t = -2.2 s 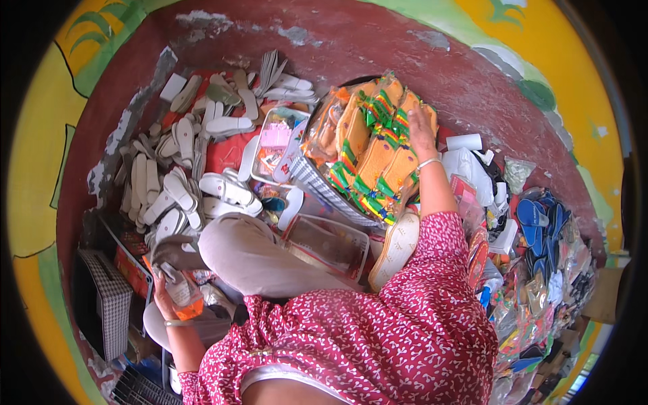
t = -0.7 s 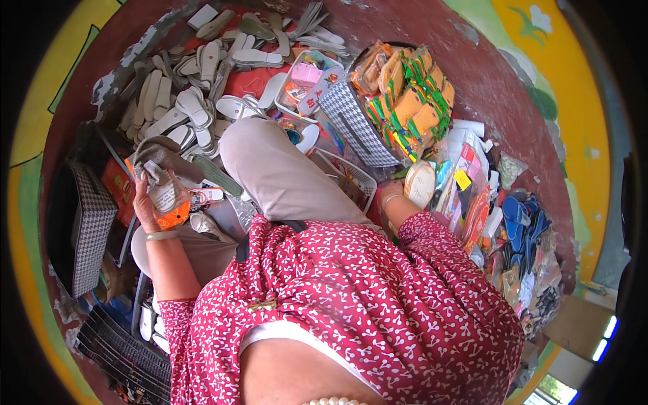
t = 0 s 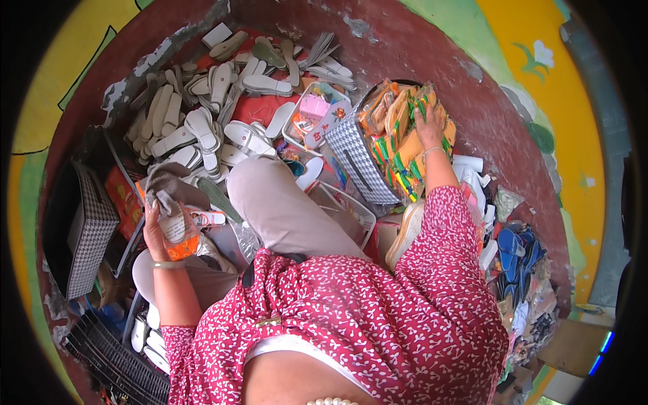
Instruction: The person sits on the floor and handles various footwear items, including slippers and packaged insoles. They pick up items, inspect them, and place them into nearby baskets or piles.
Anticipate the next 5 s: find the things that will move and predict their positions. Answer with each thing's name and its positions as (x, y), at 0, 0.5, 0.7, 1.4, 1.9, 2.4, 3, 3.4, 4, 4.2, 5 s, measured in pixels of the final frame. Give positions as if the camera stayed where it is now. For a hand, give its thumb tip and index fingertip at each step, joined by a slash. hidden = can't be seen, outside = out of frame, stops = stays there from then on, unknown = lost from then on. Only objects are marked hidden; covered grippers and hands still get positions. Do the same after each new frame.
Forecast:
grey wiping cloth: (170, 187) (178, 188) (187, 182) (182, 186) (168, 205) (166, 201) (172, 197) (173, 198) (174, 190) stops
orange and clear packet of white insoles: (176, 230) (177, 228) (183, 225) (176, 225) (163, 238) (158, 237) (167, 236) (169, 234) (166, 230) (170, 232) (169, 237)
bunch of yellow insoles in green-striped wrappers: (417, 140) (415, 148) (414, 144) (409, 142) (403, 155) (389, 156) (394, 152) (396, 158) (398, 153) (405, 150) (407, 148)
left hand: (157, 203)/(156, 190) (161, 202)/(163, 190) (166, 198)/(167, 188) (159, 200)/(161, 189) (148, 217)/(150, 208) (142, 211)/(151, 207) (153, 213)/(154, 202) (156, 211)/(157, 202) (151, 204)/(154, 194) (155, 206)/(157, 194) (150, 211)/(152, 197)
right hand: (415, 109)/(429, 103) (391, 102)/(406, 97) (383, 106)/(399, 100) (386, 99)/(404, 92) (450, 132)/(458, 138) (424, 129)/(437, 136) (432, 109)/(442, 110) (404, 103)/(415, 102) (415, 93)/(420, 91) (404, 108)/(412, 101) (408, 114)/(421, 102)

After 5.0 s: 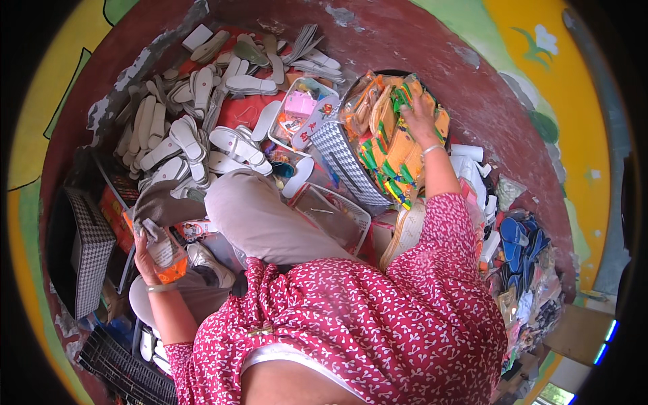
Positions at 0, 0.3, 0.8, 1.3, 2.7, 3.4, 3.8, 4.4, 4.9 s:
grey wiping cloth: (162, 208) (161, 214) (165, 212) (162, 210) (156, 217) (155, 220) (147, 235) (134, 280) (117, 266)
orange and clear packet of white insoles: (164, 253) (165, 256) (165, 255) (164, 254) (163, 262) (166, 257) (161, 268) (168, 309) (151, 308)
bunch of yellow insoles in green-striped wrappers: (403, 140) (406, 139) (411, 137) (409, 146) (407, 136) (384, 155) stops
left hand: (144, 231)/(144, 217) (142, 235)/(146, 222) (144, 234)/(148, 222) (143, 234)/(146, 220) (139, 243)/(142, 229) (146, 238)/(146, 220) (140, 252)/(137, 229) (134, 304)/(134, 271) (135, 310)/(131, 291)
right hand: (401, 108)/(415, 93) (424, 138)/(433, 132) (401, 137)/(413, 134) (417, 139)/(433, 127) (373, 111)/(389, 103) (363, 102)/(368, 91) (374, 88)/(377, 76) (140, 290)/(122, 262) (113, 268)/(101, 255)

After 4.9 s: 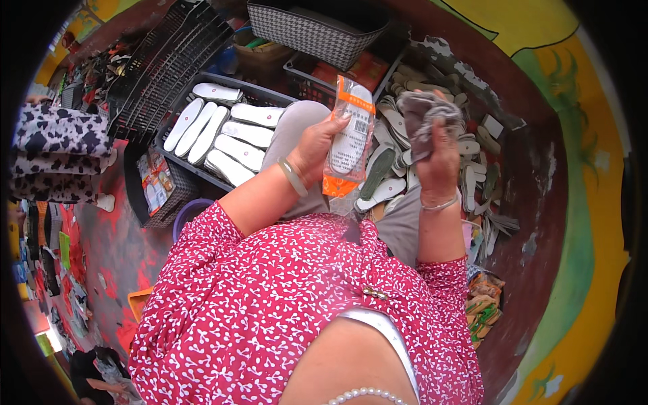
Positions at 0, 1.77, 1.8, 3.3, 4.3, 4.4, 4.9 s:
grey wiping cloth: (425, 119) (421, 127) (428, 123) (222, 101) (262, 87) (262, 87) (296, 90)
orange and clear packet of white insoles: (349, 137) (341, 119) (328, 117) (237, 152) (263, 151) (260, 149) (169, 177)
left hand: (348, 115)/(368, 113) (342, 135)/(352, 107) (324, 125)/(341, 101) (204, 113)/(224, 91) (254, 131)/(273, 108) (264, 137)/(272, 114) (165, 181)/(165, 173)
right hand: (436, 122)/(429, 97) (459, 117)/(444, 101) (466, 114)/(451, 95) (227, 124)/(207, 101) (282, 81)/(266, 56) (282, 84)/(264, 65) (305, 62)/(298, 52)

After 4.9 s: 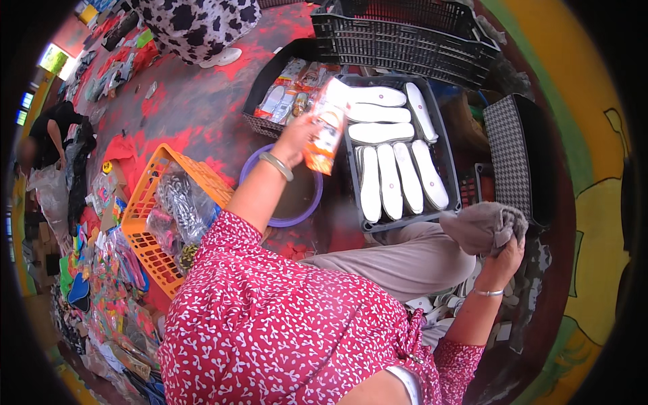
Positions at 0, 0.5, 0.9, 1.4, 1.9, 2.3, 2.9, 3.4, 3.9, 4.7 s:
grey wiping cloth: (486, 227) (456, 222) (454, 220) (527, 348) (477, 368) (463, 367) (483, 360) (484, 342) (489, 313) (490, 348)
orange and clear packet of white insoles: (327, 126) (274, 99) (269, 98) (297, 100) stops
orange and clear packet of white insoles: (434, 270) (434, 270) (434, 270) (434, 270) (434, 270) (434, 270) (405, 249) (458, 268) (529, 330) (497, 357)
left hand: (323, 126)/(329, 119) (262, 100)/(260, 94) (268, 111)/(260, 105) (331, 137)/(335, 130) (504, 262)/(512, 263) (456, 251)/(456, 252) (400, 254)/(393, 247) (447, 271)/(451, 271) (519, 287)/(516, 308) (485, 338)/(502, 321)
right hand: (511, 226)/(514, 214) (474, 223)/(476, 209) (475, 223)/(476, 209) (531, 374)/(542, 360) (483, 380)/(489, 373) (475, 378)/(480, 372) (495, 363)/(497, 360) (489, 355)/(494, 348) (472, 316)/(497, 308) (497, 352)/(501, 336)

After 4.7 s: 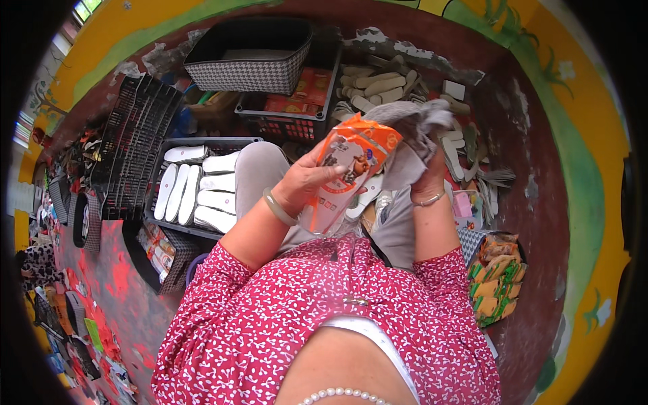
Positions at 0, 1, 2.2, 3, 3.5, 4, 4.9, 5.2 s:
grey wiping cloth: (415, 137) (365, 160) (370, 162) (421, 134) (318, 165) (320, 164) (386, 140) (381, 148)
orange and clear packet of white insoles: (347, 172) (354, 198) (360, 181) (320, 154) (307, 136) (308, 137) (335, 164) (319, 158)
left hand: (346, 169)/(353, 128) (354, 182)/(367, 165) (355, 172)/(364, 155) (309, 134)/(330, 129) (285, 116)/(327, 110) (286, 120)/(326, 111) (338, 151)/(345, 142) (332, 146)/(337, 133)
right hand: (426, 126)/(403, 117) (372, 150)/(371, 141) (379, 147)/(368, 138) (425, 125)/(416, 107) (312, 188)/(300, 158) (315, 177)/(308, 146) (365, 143)/(371, 130) (361, 148)/(360, 128)

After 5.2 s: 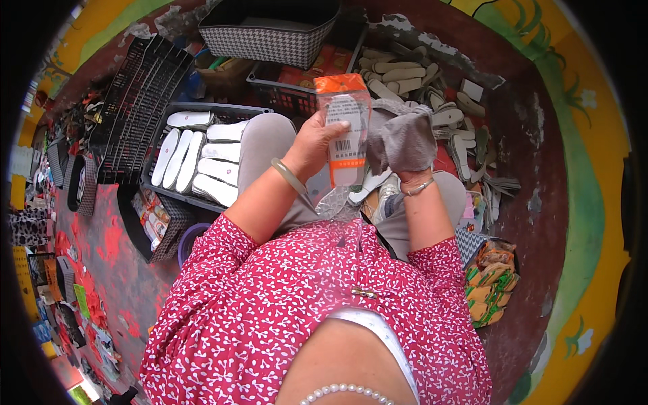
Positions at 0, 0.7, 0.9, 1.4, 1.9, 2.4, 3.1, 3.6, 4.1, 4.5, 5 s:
grey wiping cloth: (403, 138) (402, 138) (425, 132) (373, 149) (399, 141) (358, 149) (361, 178) (374, 191) (347, 154) (352, 172) (405, 124)
orange and clear packet of white insoles: (344, 130) (357, 162) (343, 158) (337, 176) (334, 124) (344, 136) (333, 127) (271, 83) (316, 98) (323, 112) (273, 107)
left hand: (349, 126)/(357, 113) (363, 160)/(370, 152) (346, 161)/(354, 154) (354, 170)/(359, 167) (336, 108)/(347, 107) (350, 113)/(360, 115) (333, 94)/(347, 93) (249, 65)/(265, 58) (303, 81)/(326, 75) (333, 113)/(343, 106) (268, 104)/(278, 84)
right hand: (380, 134)/(382, 112) (414, 122)/(408, 116) (437, 123)/(415, 106) (368, 138)/(367, 135) (430, 115)/(386, 107) (349, 131)/(342, 122) (346, 164)/(338, 157) (376, 172)/(368, 162) (361, 125)/(354, 118) (356, 139)/(355, 130) (451, 107)/(415, 95)

